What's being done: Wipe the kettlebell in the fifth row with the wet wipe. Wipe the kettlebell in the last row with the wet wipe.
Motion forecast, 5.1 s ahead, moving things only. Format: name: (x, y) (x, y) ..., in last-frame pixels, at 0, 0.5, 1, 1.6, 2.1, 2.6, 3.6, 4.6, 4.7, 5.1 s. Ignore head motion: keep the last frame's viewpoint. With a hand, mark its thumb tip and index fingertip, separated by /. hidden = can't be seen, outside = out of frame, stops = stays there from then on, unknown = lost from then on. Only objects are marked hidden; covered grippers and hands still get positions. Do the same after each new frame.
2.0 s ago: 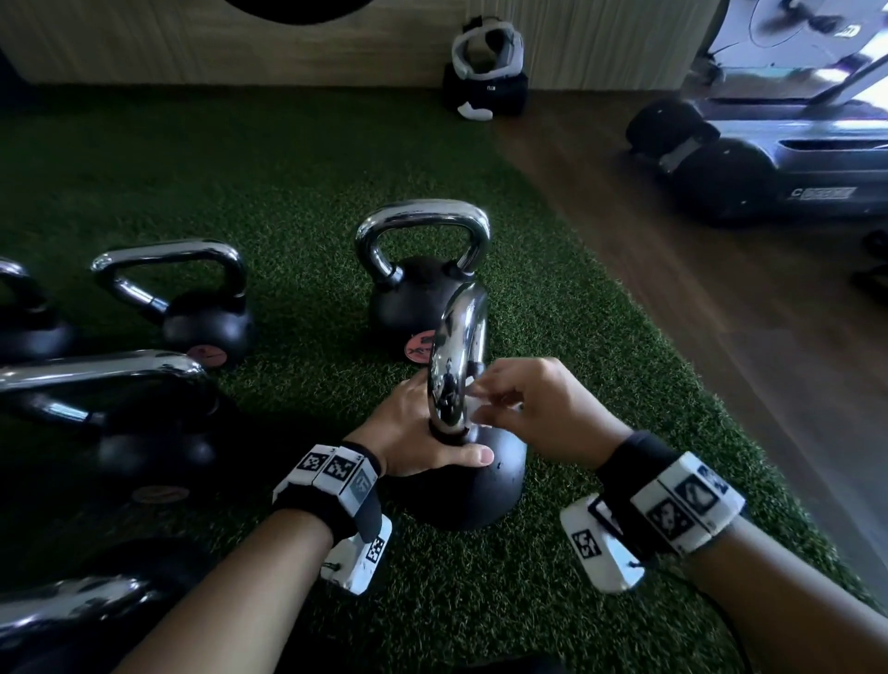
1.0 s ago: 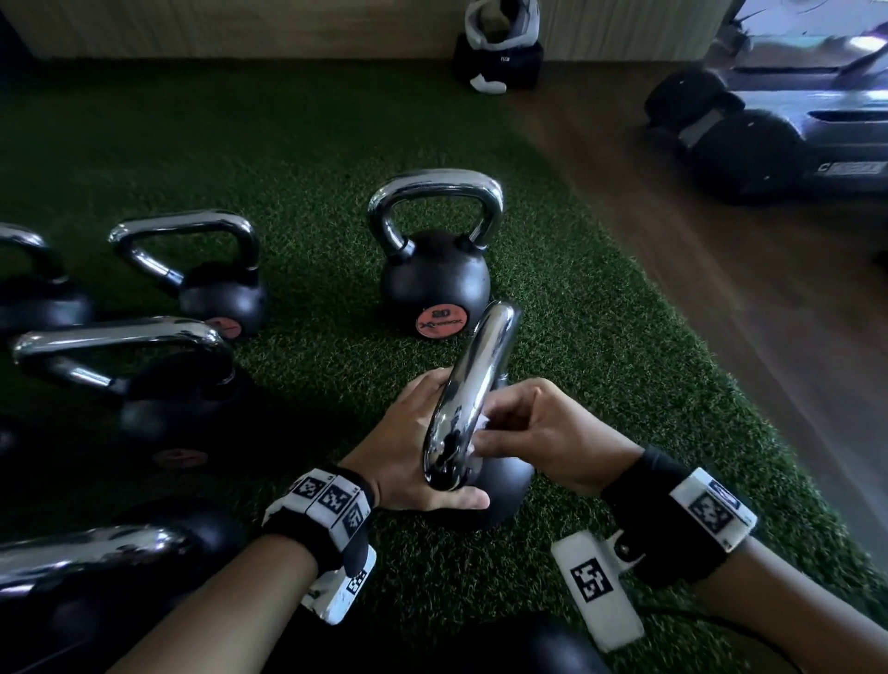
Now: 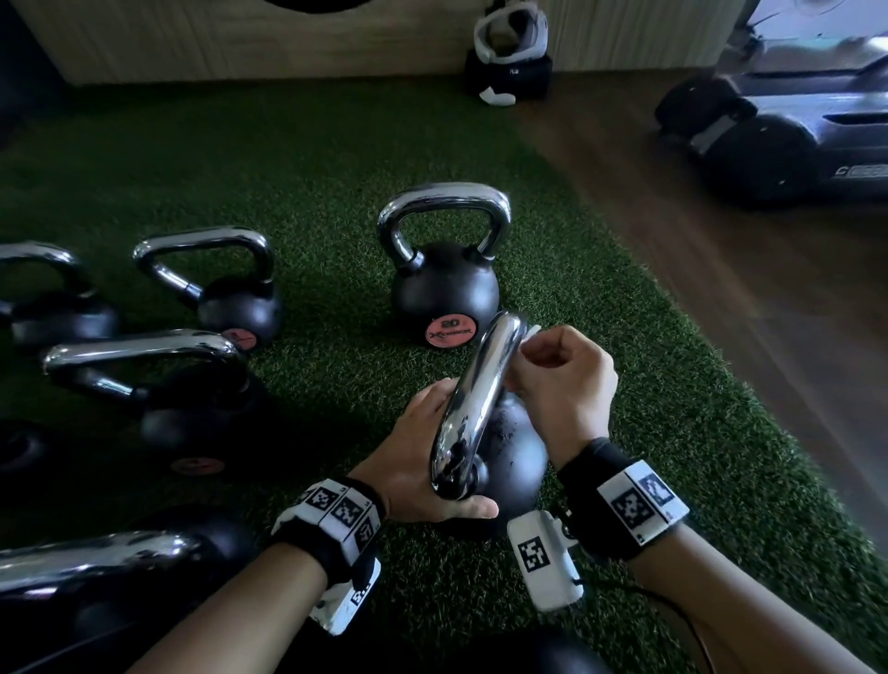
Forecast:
white wet wipe: (531, 332) (499, 409) (540, 400) (597, 387) (608, 323) (533, 188) (460, 187) (495, 264) (505, 258) (492, 211)
black kettlebell with chrome handle: (484, 439) (485, 436) (486, 433) (493, 444) (464, 448) stops
black kettlebell with chrome handle, marked 20: (444, 267) (444, 267) (444, 267) (444, 267) (444, 267) (444, 267) (445, 257) (461, 246) stops
right hand: (505, 358)/(521, 357) (498, 390)/(517, 390) (505, 358)/(490, 328) (562, 414)/(561, 352) (594, 342)/(589, 311) (533, 209)/(534, 172) (469, 185)/(462, 191) (502, 259)/(494, 251) (510, 257)/(506, 250) (496, 227)/(507, 207)

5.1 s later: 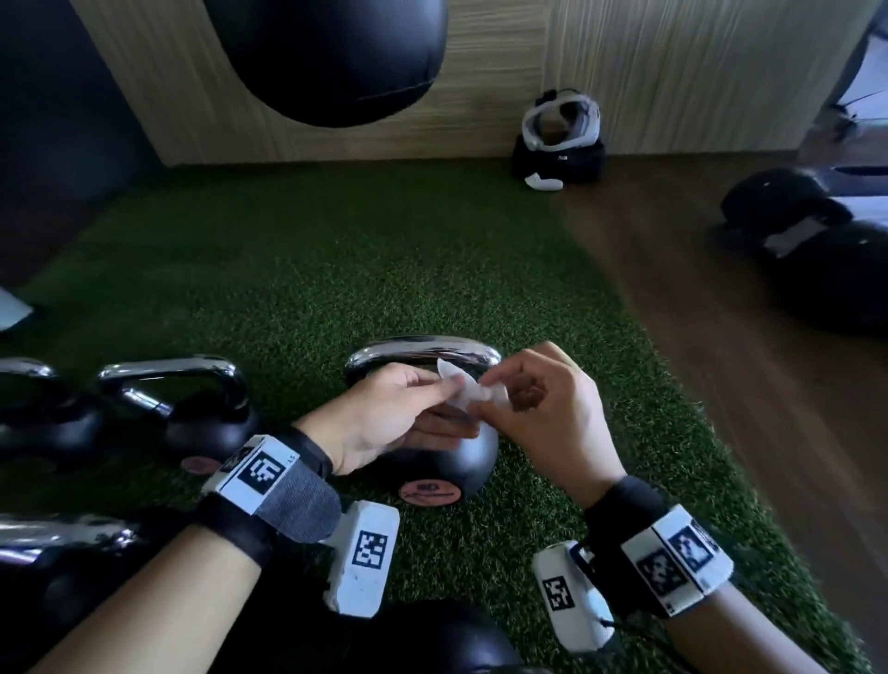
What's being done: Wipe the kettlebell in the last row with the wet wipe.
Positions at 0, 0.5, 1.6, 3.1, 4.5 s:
white wet wipe: (468, 386) (395, 310) (335, 378) (405, 366) (423, 411)
left hand: (462, 379)/(477, 400) (379, 303)/(379, 322) (336, 380)/(349, 382) (412, 356)/(405, 385) (426, 412)/(416, 404)
right hand: (471, 408)/(486, 387) (475, 409)/(501, 369) (453, 404)/(470, 389) (423, 399)/(435, 375) (427, 397)/(438, 373)

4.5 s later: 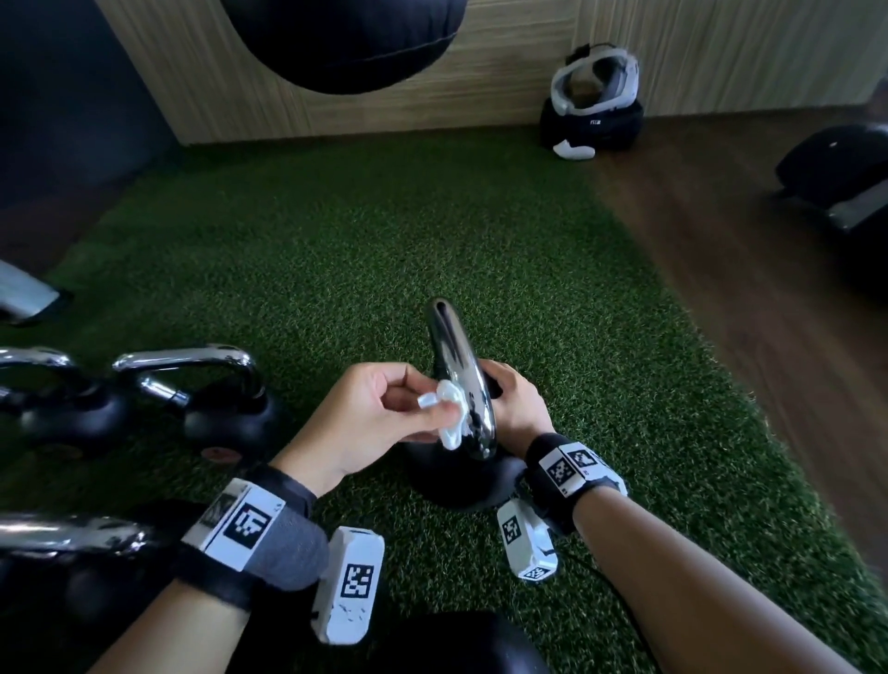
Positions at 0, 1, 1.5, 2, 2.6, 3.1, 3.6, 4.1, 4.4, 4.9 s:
white wet wipe: (448, 411) (436, 361) (506, 384) (523, 366) (477, 345) (474, 309) (461, 355) (460, 415) (463, 446) (458, 421)
black kettlebell with chrome handle, marked 20: (463, 418) (477, 430) (477, 430) (474, 416) (464, 412) stops
left hand: (452, 413)/(441, 402) (435, 385)/(423, 367) (421, 450)/(438, 371) (503, 441)/(454, 389) (484, 459)/(456, 370) (485, 468)/(444, 378) (487, 469)/(457, 371) (490, 477)/(478, 402) (468, 465)/(447, 390) (485, 486)/(469, 389)
right hand: (452, 390)/(463, 363) (498, 351)/(486, 359) (503, 392)/(501, 372) (529, 379)/(538, 364) (466, 353)/(477, 333) (478, 312)/(472, 298) (477, 365)/(457, 340) (453, 432)/(459, 401) (458, 445)/(458, 442) (469, 431)/(437, 427)

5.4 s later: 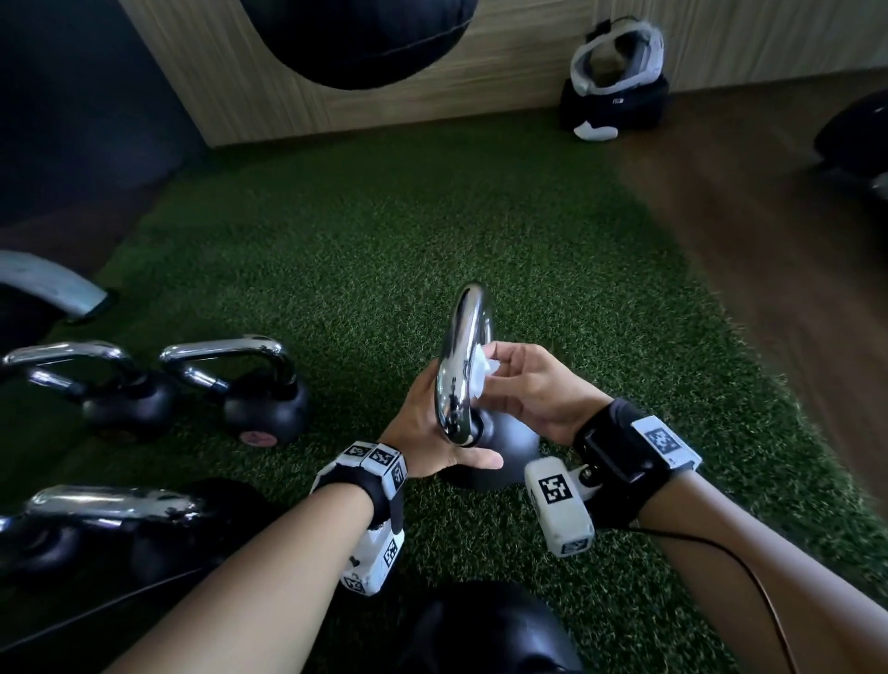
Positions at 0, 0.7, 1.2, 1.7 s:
white wet wipe: (481, 368) (485, 322) hidden hidden
left hand: (488, 458)/(484, 371) (501, 462)/(483, 408) (486, 462)/(446, 368) (504, 471)/(459, 376)
right hand: (469, 386)/(461, 367) (473, 337)/(484, 324) (486, 322)/(487, 336) (478, 310)/(446, 296)

